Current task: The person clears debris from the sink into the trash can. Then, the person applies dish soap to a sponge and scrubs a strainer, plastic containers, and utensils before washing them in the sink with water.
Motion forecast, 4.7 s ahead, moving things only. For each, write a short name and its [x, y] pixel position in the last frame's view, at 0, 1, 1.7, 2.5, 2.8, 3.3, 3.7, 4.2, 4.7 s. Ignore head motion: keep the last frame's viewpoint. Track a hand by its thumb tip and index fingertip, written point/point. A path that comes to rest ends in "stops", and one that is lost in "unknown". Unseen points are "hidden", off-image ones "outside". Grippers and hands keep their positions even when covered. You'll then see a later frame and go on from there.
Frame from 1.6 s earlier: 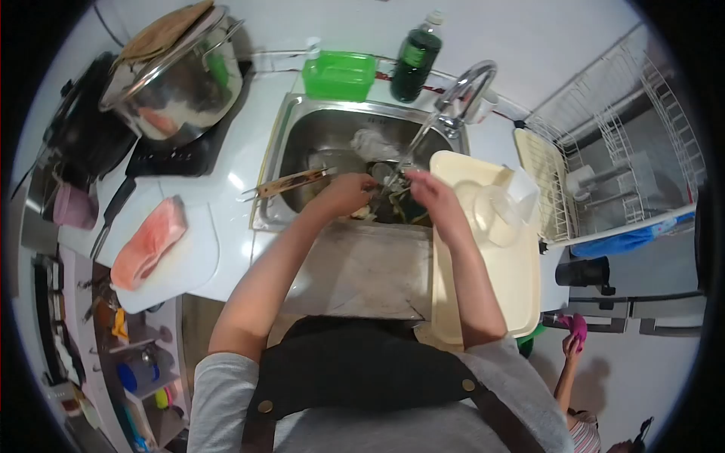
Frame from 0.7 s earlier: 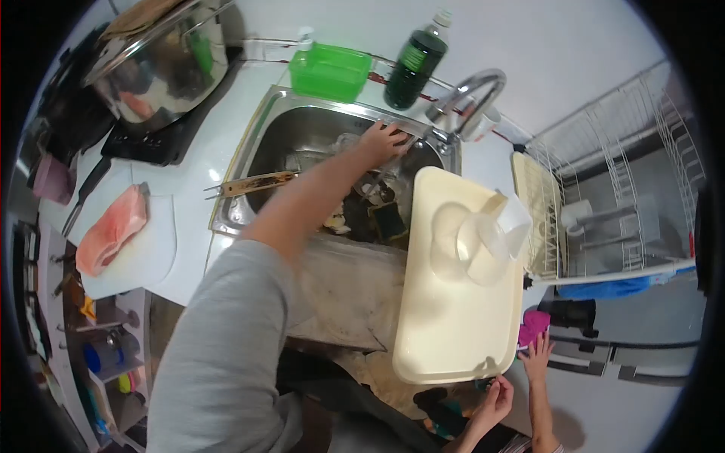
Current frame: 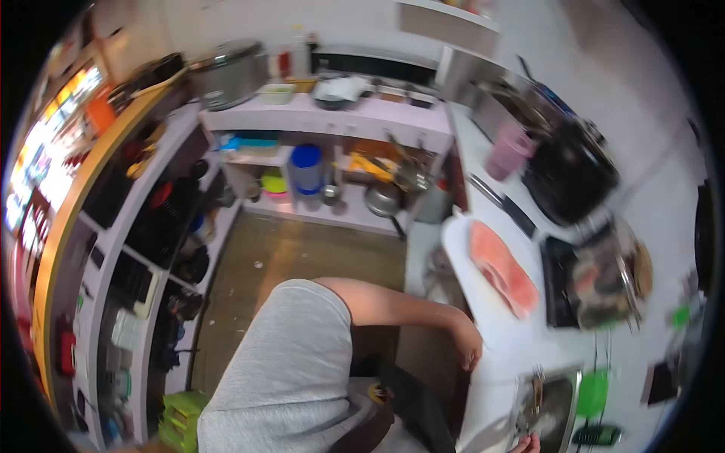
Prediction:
left hand: [462, 371]/[467, 371] [283, 360]/[288, 349] [211, 310]/[212, 312] [236, 223]/[235, 235] [230, 223]/[226, 234] [256, 184]/[261, 184] [273, 228]/[278, 229] [304, 330]/[311, 335] [483, 432]/[486, 436]
right hand: [533, 437]/[533, 434] [382, 385]/[383, 377] [353, 332]/[357, 333] [363, 195]/[367, 201] [349, 221]/[354, 229] [244, 318]/[244, 327] [209, 359]/[207, 363] [241, 395]/[238, 395] [291, 438]/[289, 434]

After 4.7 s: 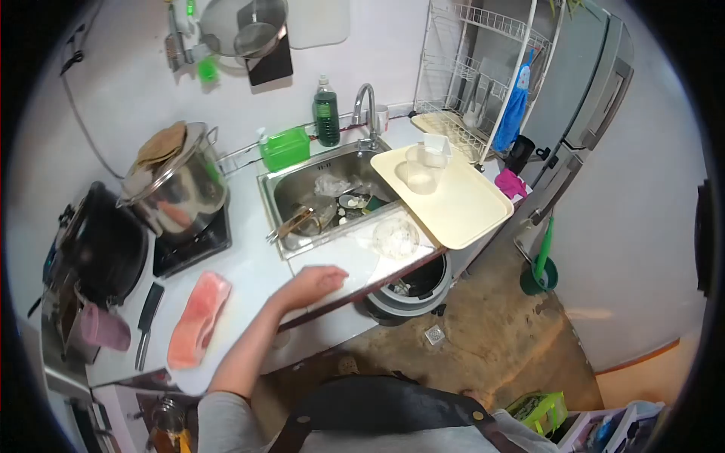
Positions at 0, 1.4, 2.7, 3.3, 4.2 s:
cream plastic tray: [444, 195] [444, 185] [443, 151] [450, 180] [442, 199]
round clear plastic container: [421, 170] [409, 117] [401, 126] stops
mesh strainer with wooden handle: [304, 220] [304, 220] hidden [318, 205] [307, 137]
left hand: [340, 284]/[344, 275] [426, 126]/[424, 116] [365, 166]/[364, 164] [301, 214]/[298, 214] [297, 175]/[308, 185]
right hand: [461, 386]/[459, 390] [498, 217]/[495, 223] [477, 132]/[474, 131] [517, 181]/[518, 184] [502, 220]/[499, 222]

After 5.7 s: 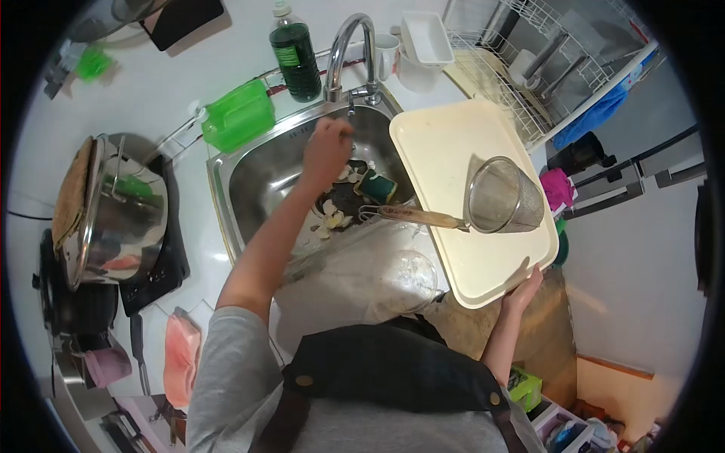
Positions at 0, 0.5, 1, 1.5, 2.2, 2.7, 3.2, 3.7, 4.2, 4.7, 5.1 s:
steel kitchen knife: [336, 157] [336, 157] [340, 159] [347, 149] [467, 149] [478, 147] [477, 134] [468, 137] [472, 143] [472, 158] [472, 158]
black square plate: [343, 195] [343, 195] [343, 195] [343, 195] [346, 191] [311, 146] [431, 147] [460, 150] stops
white plastic serving spoon: hidden hidden hidden hidden hidden [365, 153] [346, 150] [328, 147] [313, 144] [431, 127] [454, 119]
metal spoon: hidden hidden hidden hidden hidden hidden hidden [343, 226] [343, 226] [343, 226] [351, 198]
crumpled clear plastic bag: [311, 184] [287, 229] [287, 222] [285, 211] stops
left hand: [348, 139]/[348, 127] [301, 209]/[297, 211] [331, 168]/[328, 159] [352, 165]/[362, 151] [328, 193]/[324, 196] [288, 142]/[284, 139] [416, 131]/[417, 126] [371, 172]/[379, 171] [325, 155]/[323, 150] [410, 142]/[412, 133] [338, 236]/[339, 229]
right hand: [537, 266]/[536, 260] [555, 277]/[559, 277] [468, 227]/[476, 206] [372, 169]/[351, 120] [462, 193]/[474, 158] [466, 189]/[484, 155] [467, 176]/[493, 140] [453, 182]/[466, 146] [454, 179]/[466, 151] [431, 115]/[431, 123] [456, 131]/[448, 116]

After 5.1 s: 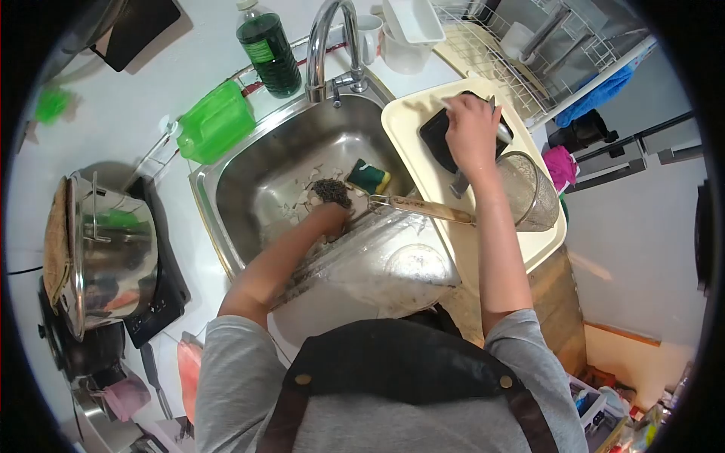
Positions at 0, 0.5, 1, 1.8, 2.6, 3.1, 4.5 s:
white plastic serving spoon: [455, 106] [483, 117] stops
metal spoon: [348, 196] [360, 142] [472, 113] [455, 126] stops
yellow and green sponge: [368, 177] [368, 177] [370, 180] [306, 137] [305, 190] [313, 173] [218, 115]
left hand: [337, 235]/[338, 227] [351, 147]/[357, 145] [367, 180]/[375, 165] [326, 126]/[325, 141] [299, 190]/[306, 178] [299, 144]/[309, 143] [336, 155]/[337, 147]
right hand: [457, 118]/[447, 101] [387, 162]/[376, 148] [474, 141]/[482, 126] [487, 123]/[489, 120] [329, 98]/[331, 102] [295, 147]/[301, 157] [300, 129]/[304, 145]

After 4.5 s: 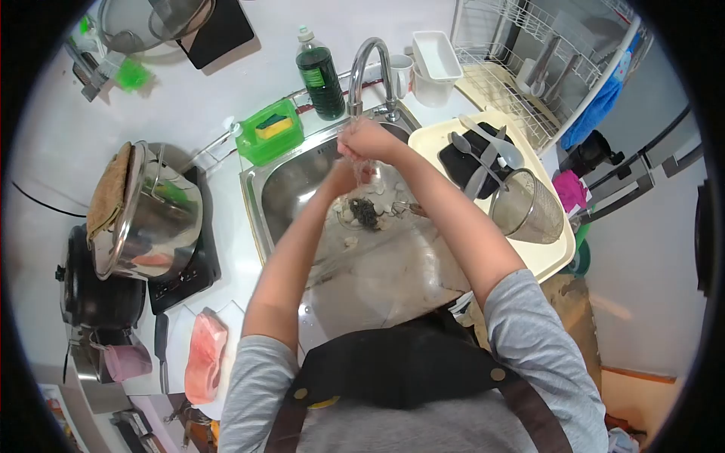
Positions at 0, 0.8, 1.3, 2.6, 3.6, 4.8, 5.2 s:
crumpled clear plastic bag: [312, 234] [312, 234] hidden [391, 343] [508, 391] hidden hidden
black and gray trash can: hidden hidden hidden [444, 319] [487, 377] [496, 374] [496, 374]
handful of food scraps: [349, 215] [349, 215] [349, 215] hidden hidden [350, 240] [352, 246]
left hand: [369, 168]/[370, 162] [380, 233]/[380, 212] [338, 259]/[344, 247] [396, 342]/[396, 330] [487, 414]/[493, 408] [365, 215]/[365, 210] [366, 226]/[364, 217]
right hand: [342, 139]/[343, 151] [359, 145]/[364, 130] [458, 246]/[450, 214] [476, 359]/[462, 352] [464, 396]/[458, 389] [485, 384]/[476, 383] [481, 367]/[475, 367]

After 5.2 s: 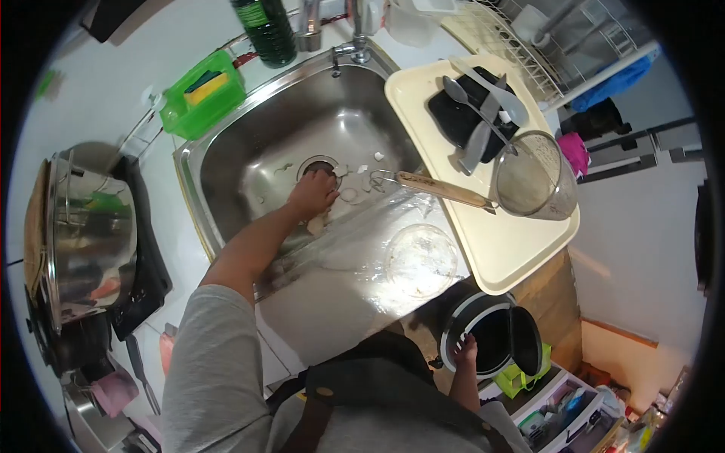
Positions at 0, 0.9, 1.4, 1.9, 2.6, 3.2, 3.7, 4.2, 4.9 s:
handful of food scraps: [318, 217] [336, 240] [355, 265] [515, 375] hidden hidden hidden hidden hidden
left hand: [333, 192]/[330, 180] [350, 222]/[356, 210] [320, 177]/[327, 180] [502, 366]/[511, 362] [460, 328]/[462, 322] [290, 162]/[283, 150] [327, 190]/[326, 183] [335, 190]/[337, 181] [377, 198]/[386, 189]
right hand: [471, 334]/[465, 333] [461, 344]/[456, 340] [481, 336]/[473, 329] [506, 357]/[502, 350] [484, 340]/[481, 335] [458, 293]/[457, 287] [456, 290]/[452, 282] [465, 284]/[461, 277] [474, 294]/[469, 287]

